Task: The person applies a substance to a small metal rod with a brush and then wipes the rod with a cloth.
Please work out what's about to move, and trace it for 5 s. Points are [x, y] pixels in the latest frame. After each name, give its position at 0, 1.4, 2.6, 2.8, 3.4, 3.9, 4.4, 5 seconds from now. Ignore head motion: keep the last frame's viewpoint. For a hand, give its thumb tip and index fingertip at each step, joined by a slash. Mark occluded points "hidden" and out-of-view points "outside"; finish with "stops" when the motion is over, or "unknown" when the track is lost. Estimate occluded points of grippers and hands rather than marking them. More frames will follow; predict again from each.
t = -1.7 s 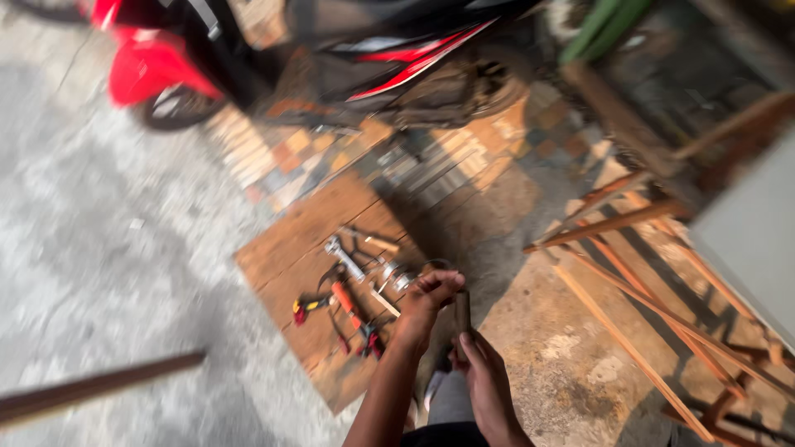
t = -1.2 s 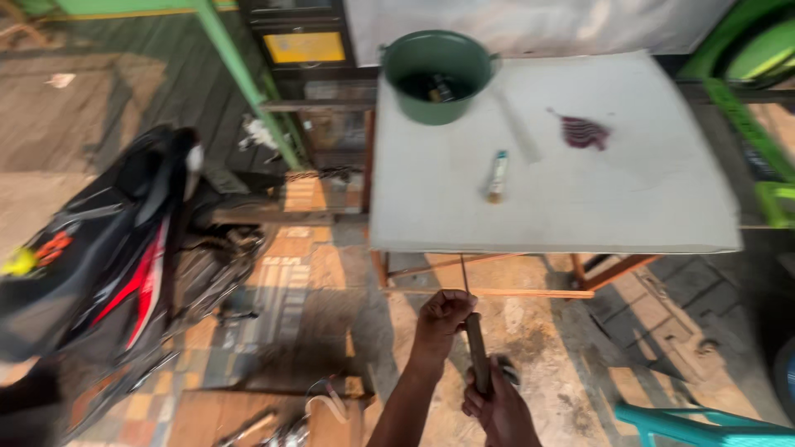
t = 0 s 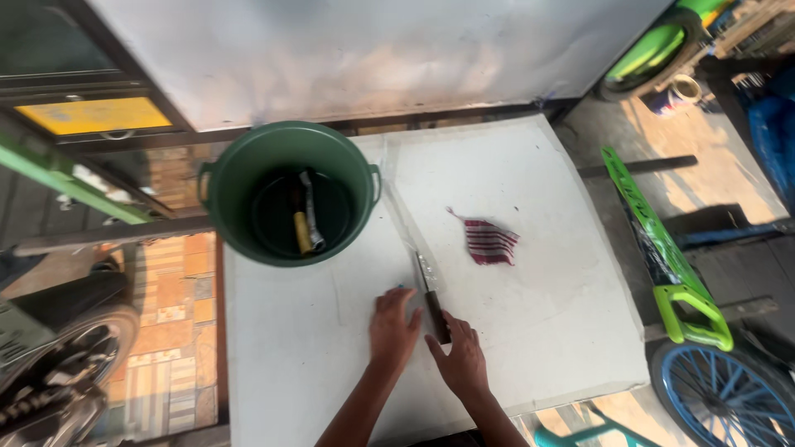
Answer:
thin metal rod tool with wooden handle: [431, 296] [458, 319] [454, 323] [454, 323] [447, 315] stops
white paintbrush with teal tip: [402, 291] [483, 280] [449, 277] [446, 276] [454, 282] [456, 268] [463, 267] [459, 245]
left hand: [419, 308]/[412, 288] [473, 341]/[453, 317] [463, 271]/[456, 263] [455, 258]/[447, 249] [462, 335]/[444, 330] [463, 334]/[448, 337] stops
right hand: [428, 340]/[445, 312] [474, 297]/[464, 293] [451, 287]/[443, 276] [449, 296]/[452, 290] [452, 301]/[445, 295] [450, 291]/[445, 282] [453, 292]/[450, 285] [445, 265]/[445, 255]

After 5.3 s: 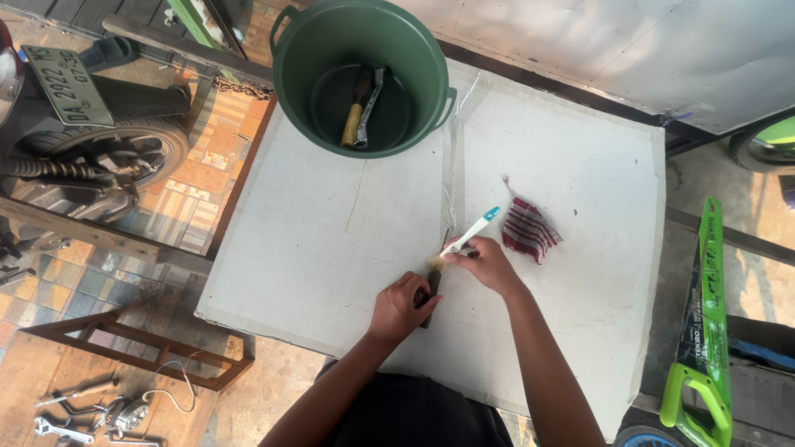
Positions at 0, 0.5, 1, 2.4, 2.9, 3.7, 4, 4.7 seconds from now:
white paintbrush with teal tip: [465, 238] [474, 226] [461, 239] [476, 291] [473, 303] [450, 311] [459, 331] [476, 322]
left hand: [439, 300]/[424, 294] [438, 301]/[423, 295] [439, 300]/[423, 294] [429, 266]/[448, 244] stops
right hand: [444, 257]/[445, 251] [451, 241]/[452, 230] [443, 257]/[444, 250] [452, 284]/[453, 272] [444, 299]/[440, 285] [440, 296]/[435, 276] [427, 328]/[424, 315] [445, 312]/[444, 297]

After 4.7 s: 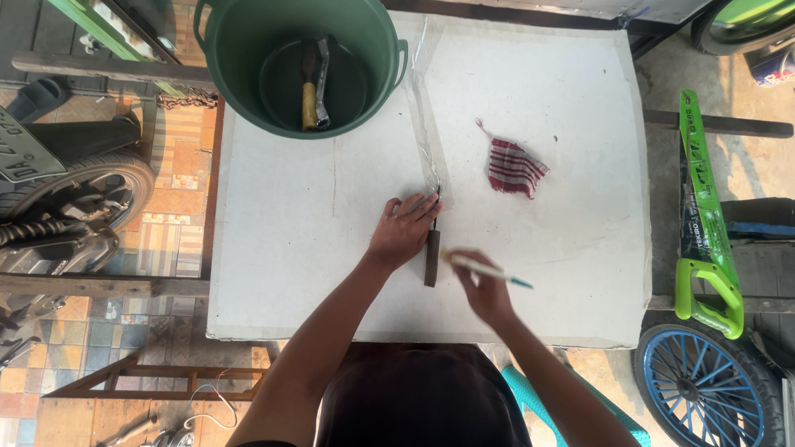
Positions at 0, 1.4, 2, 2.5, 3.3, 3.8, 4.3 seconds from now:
white paintbrush with teal tip: [484, 269] [448, 306] [452, 262] [402, 261] [416, 227] [417, 250] [433, 205]
left hand: [426, 226]/[438, 206] [426, 224]/[438, 204] [426, 223]/[437, 205] [405, 226]/[425, 204] [406, 236]/[419, 218] [427, 262]/[415, 262] [430, 200]/[439, 194]
right hand: [452, 268]/[448, 255] [443, 296]/[428, 276] [441, 278]/[432, 261] [421, 290]/[426, 278] [439, 270]/[445, 247] [431, 198]/[438, 187] [441, 234]/[435, 220]

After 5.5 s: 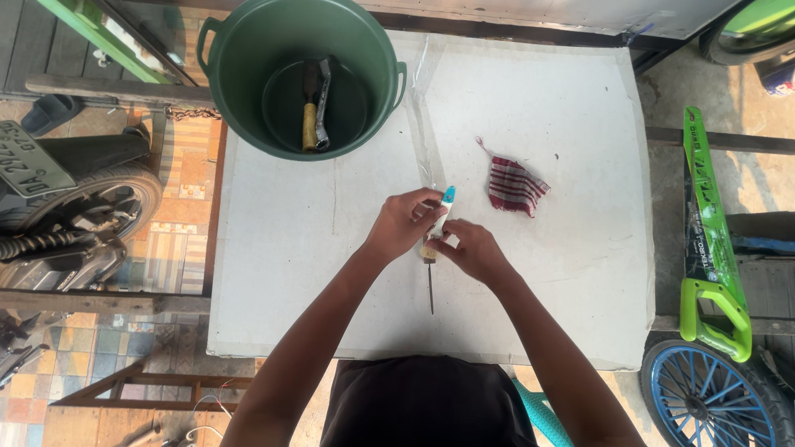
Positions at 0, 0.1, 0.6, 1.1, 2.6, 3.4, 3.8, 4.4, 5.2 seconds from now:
white paintbrush with teal tip: [439, 223] [439, 219] [439, 221] [427, 227] [414, 228] [440, 235] [433, 231] [448, 189] [463, 292]
left hand: [443, 210]/[442, 203] [446, 207]/[444, 200] [451, 195]/[452, 182] [451, 222]/[450, 217] [431, 231]/[429, 224] [424, 285]/[394, 250] [427, 280]/[391, 246] [432, 283]/[395, 245] [430, 212]/[427, 181]
right hand: [430, 244]/[444, 239] [430, 240]/[444, 233] [431, 249]/[448, 244] [425, 241]/[437, 231] [417, 236]/[417, 225] [423, 244]/[424, 237] [421, 240]/[419, 232] [429, 209]/[426, 205] [438, 287]/[436, 273]

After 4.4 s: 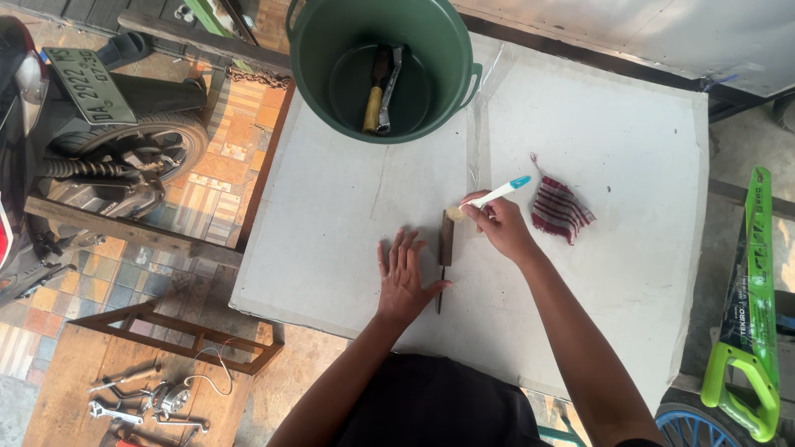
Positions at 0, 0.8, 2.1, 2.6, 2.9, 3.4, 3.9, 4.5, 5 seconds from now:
white paintbrush with teal tip: [487, 197] [488, 299] [449, 311] [434, 320] [444, 312] [449, 322] [465, 328] [486, 336] [479, 323]
left hand: [451, 286]/[422, 242] [464, 216]/[467, 186] [464, 219]/[472, 191] [462, 218]/[471, 190] [463, 222]/[471, 193] [458, 213]/[464, 187] [457, 214]/[463, 187] [463, 216]/[468, 189] [464, 218]/[470, 192]
right hand: [464, 213]/[461, 208] [457, 291]/[458, 278] [448, 306]/[442, 288] [449, 307]/[438, 293] [453, 303]/[443, 285] [448, 294]/[434, 279] [445, 295]/[435, 285] [452, 323]/[443, 313] [453, 304]/[444, 289]

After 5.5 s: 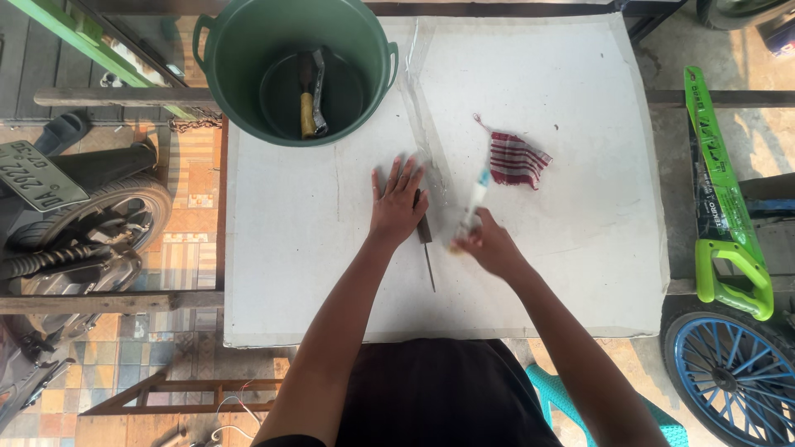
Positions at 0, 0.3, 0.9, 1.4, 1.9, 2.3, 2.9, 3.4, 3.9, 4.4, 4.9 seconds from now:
thin metal rod tool with wooden handle: [425, 238] [419, 238] [441, 214] [448, 232] [454, 241] [453, 242] [458, 237] stops
white paintbrush with teal tip: [471, 211] [475, 147] stops
red striped cloth: [517, 160] [517, 160] [537, 190] [492, 200] [454, 224] [455, 224] [469, 197] [476, 201] [454, 192] [468, 181] [466, 182]
left hand: [424, 193]/[421, 167] [407, 205]/[421, 185] [431, 236]/[423, 225] [449, 251]/[438, 244] [457, 261]/[444, 253] [456, 259]/[446, 248] [456, 258]/[450, 243] [459, 260]/[449, 244] [457, 260]/[446, 246] [458, 259]/[447, 244] [454, 199]/[473, 170]
right hand: [451, 239]/[469, 214] [456, 187]/[451, 177] [554, 194]/[546, 201] [497, 212]/[488, 215] [468, 247]/[456, 220] [469, 248]/[457, 220] [475, 236]/[461, 209] [493, 210]/[491, 199] [475, 216]/[467, 196] [477, 216]/[468, 191] [484, 195]/[482, 189]

